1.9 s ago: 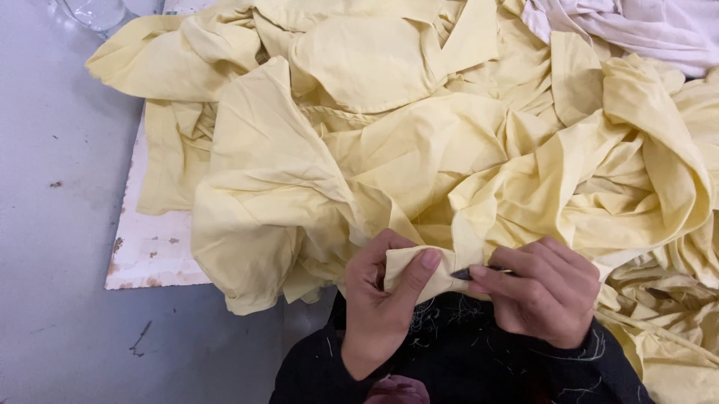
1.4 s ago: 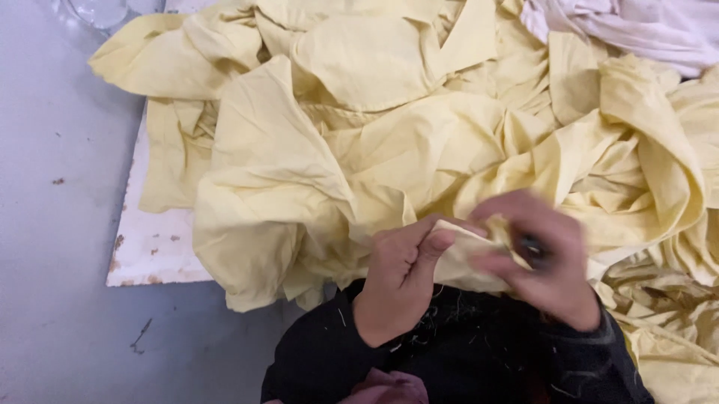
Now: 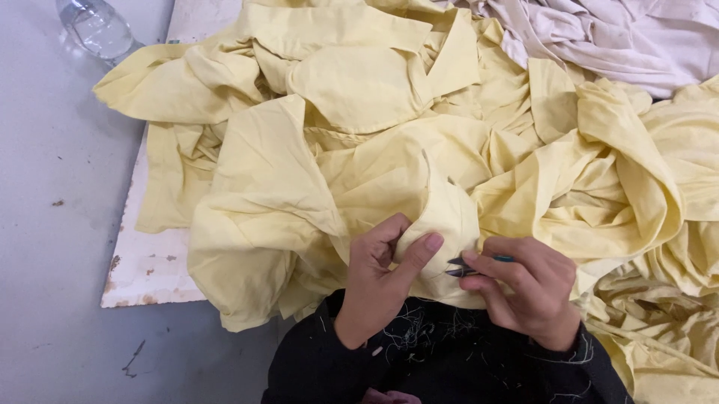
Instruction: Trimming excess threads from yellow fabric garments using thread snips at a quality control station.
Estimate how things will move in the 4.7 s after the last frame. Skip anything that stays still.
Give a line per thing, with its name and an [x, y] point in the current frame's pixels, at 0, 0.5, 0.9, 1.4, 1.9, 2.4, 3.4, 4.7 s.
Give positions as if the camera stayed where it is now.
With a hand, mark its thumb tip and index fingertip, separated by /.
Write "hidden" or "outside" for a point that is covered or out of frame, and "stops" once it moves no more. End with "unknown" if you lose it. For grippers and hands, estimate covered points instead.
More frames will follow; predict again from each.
yellow collared shirt: [399, 202] [406, 205] [405, 203] [423, 212] [416, 212] [416, 212] [415, 210] [405, 214]
black and teal thread snips: [477, 266] [477, 300] [564, 264] [585, 199] [492, 254] [478, 264] [462, 312] [437, 300]
left hand: [438, 237]/[399, 263] [454, 228]/[431, 256] [455, 216]/[444, 236] [402, 225]/[418, 229] [400, 248]/[421, 250] [402, 248]/[412, 259] [404, 252]/[420, 262] [424, 252]/[389, 277]
right hand: [461, 278]/[472, 255] [453, 283]/[452, 267] [554, 216]/[571, 237] [541, 181]/[566, 151] [470, 258]/[495, 233] [469, 270]/[478, 253] [445, 283]/[435, 282] [426, 318]/[427, 297]

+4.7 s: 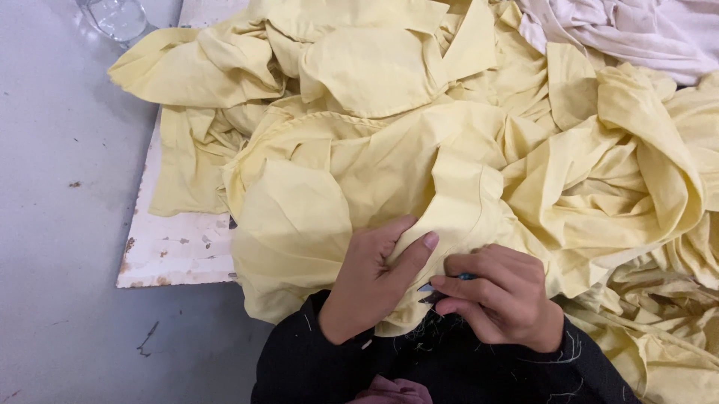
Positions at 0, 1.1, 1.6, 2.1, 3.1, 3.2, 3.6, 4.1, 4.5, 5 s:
yellow collared shirt: [416, 196] [417, 199] [411, 195] [408, 200] [411, 209] [405, 205] [401, 205] [412, 205] stops
black and teal thread snips: [447, 285] [492, 295] [542, 337] [495, 288] [553, 277] [631, 267] [630, 254] [573, 225] [462, 244] [440, 308]
left hand: [435, 236]/[398, 261] [406, 246]/[424, 256] [377, 267]/[395, 253] [388, 281]/[408, 272] [427, 295]/[424, 269] [387, 273]/[385, 255] [395, 232]/[379, 204] [416, 252]/[398, 243] [420, 277]/[401, 266] [408, 290]/[407, 288]
right hand: [435, 302]/[437, 281] [460, 295]/[452, 283] [494, 335]/[488, 315] [471, 304]/[490, 266] [507, 275]/[511, 265] [576, 256]/[577, 251] [590, 236]/[586, 233] [548, 214]/[561, 211] [442, 237]/[445, 205] [406, 282]/[403, 272]

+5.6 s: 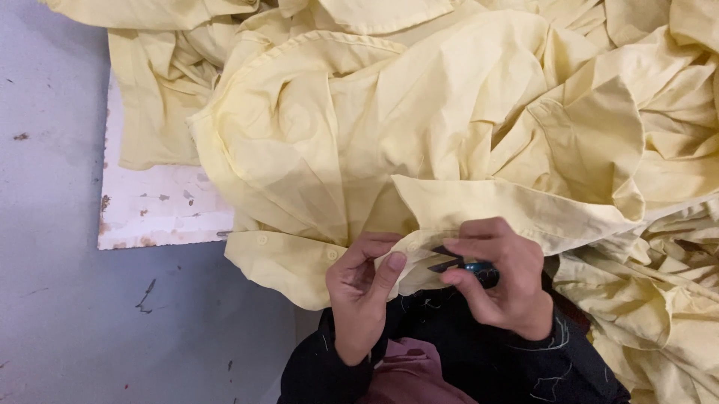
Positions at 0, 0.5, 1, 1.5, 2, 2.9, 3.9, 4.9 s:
black and teal thread snips: [463, 264] [471, 254] [502, 261] [503, 243] [468, 253] [459, 260] [528, 269] [520, 256]
left hand: [401, 254]/[400, 256] [410, 261]/[404, 264] [394, 255]/[389, 263] [385, 258]/[380, 258] [386, 260]/[382, 261] [396, 276]/[382, 277] [387, 263]/[398, 270] [404, 263]/[405, 264]
right hand: [443, 271]/[451, 241] [447, 255]/[460, 243] [461, 270]/[461, 257] [483, 274]/[484, 229] [447, 253]/[451, 243] [440, 265]/[450, 244] [489, 253]/[489, 263] [499, 269]/[499, 235]

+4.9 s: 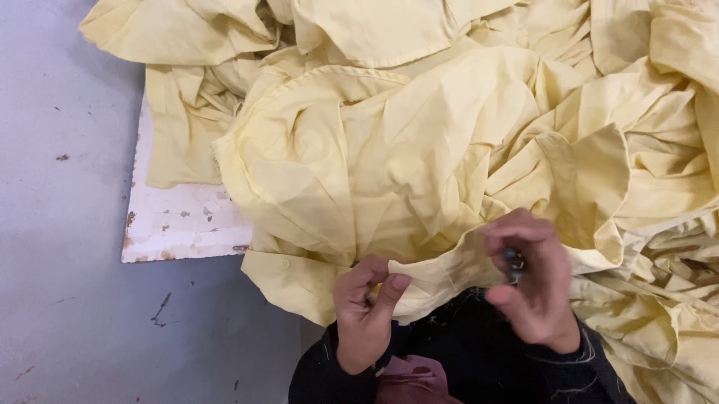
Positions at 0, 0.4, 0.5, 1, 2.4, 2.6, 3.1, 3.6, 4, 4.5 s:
yellow collared shirt: [421, 180] [423, 176] [423, 176] [421, 180] [532, 43] [479, 119] [416, 147] [421, 152] [418, 156] [422, 160]
black and teal thread snips: [513, 265] [471, 269] [470, 269] [473, 335] hidden [659, 219] [442, 269] [416, 300] [463, 310] [420, 274]
left hand: [407, 274]/[409, 275] [407, 278]/[410, 273] [407, 277]/[411, 273] [391, 254]/[388, 266] [228, 141]/[226, 98] [325, 248]/[320, 212] [345, 265]/[347, 265] [373, 282]/[344, 246] [375, 286]/[348, 260] [362, 284]/[344, 270]
right hand: [494, 277]/[495, 246] [449, 273]/[457, 254] [451, 271]/[456, 254] [441, 352]/[456, 322] unknown

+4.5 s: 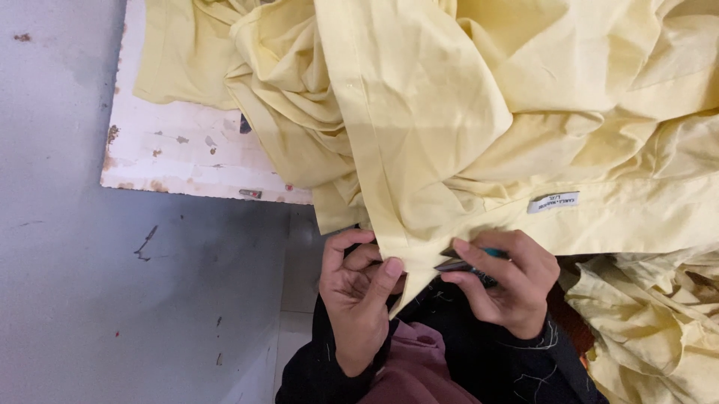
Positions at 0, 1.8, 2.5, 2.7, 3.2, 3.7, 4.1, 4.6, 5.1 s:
yellow collared shirt: [506, 123] [487, 129] [483, 134] [486, 133] [492, 130] [473, 129] [497, 132] [495, 133] [485, 132]
black and teal thread snips: [466, 260] [534, 262] [533, 249] [534, 249] [496, 316] [508, 315] [558, 302] [578, 258] [565, 264]
left hand: [397, 262]/[375, 241] [444, 263]/[444, 240] [414, 288]/[436, 277] [412, 293]/[424, 285] [415, 270]/[445, 245] [414, 288]/[417, 270] [456, 264]/[477, 242] [455, 263]/[454, 207] [453, 268]/[463, 218]
right hand: [444, 272]/[459, 245] [498, 241]/[496, 232] [511, 249]/[523, 239] [510, 250]/[523, 240] [472, 314]/[486, 284] [493, 282]/[492, 268] [544, 253]/[531, 258] [553, 258]/[587, 245] [539, 260]/[561, 254]

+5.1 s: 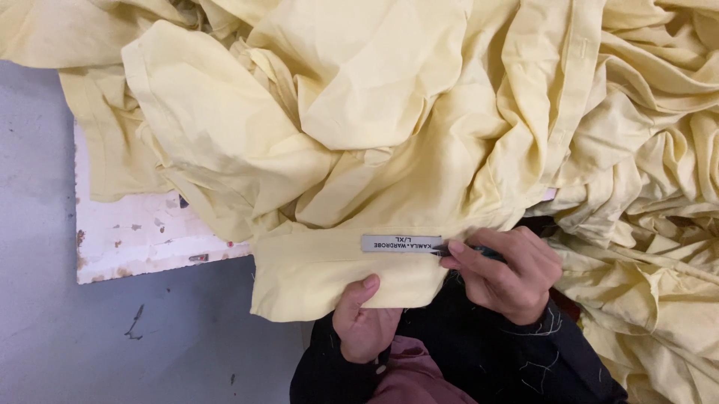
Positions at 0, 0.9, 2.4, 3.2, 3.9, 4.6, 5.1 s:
yellow collared shirt: [371, 151] [372, 124] [369, 140] [358, 136] [358, 141] [352, 219] [296, 231]
black and teal thread snips: [461, 251] [508, 215] [471, 362] [523, 290] [469, 287] [521, 207] [569, 150]
left hand: [373, 279]/[379, 231] [297, 216]/[300, 177] [399, 264]/[425, 235] [471, 304]/[425, 281] [443, 278]/[440, 278] [241, 290]/[269, 231] outside
right hand: [441, 254]/[451, 244] [480, 202]/[490, 172] [438, 334]/[442, 319] [488, 278]/[470, 275] [459, 292]/[470, 283] [452, 201]/[441, 121] [505, 178]/[524, 170]

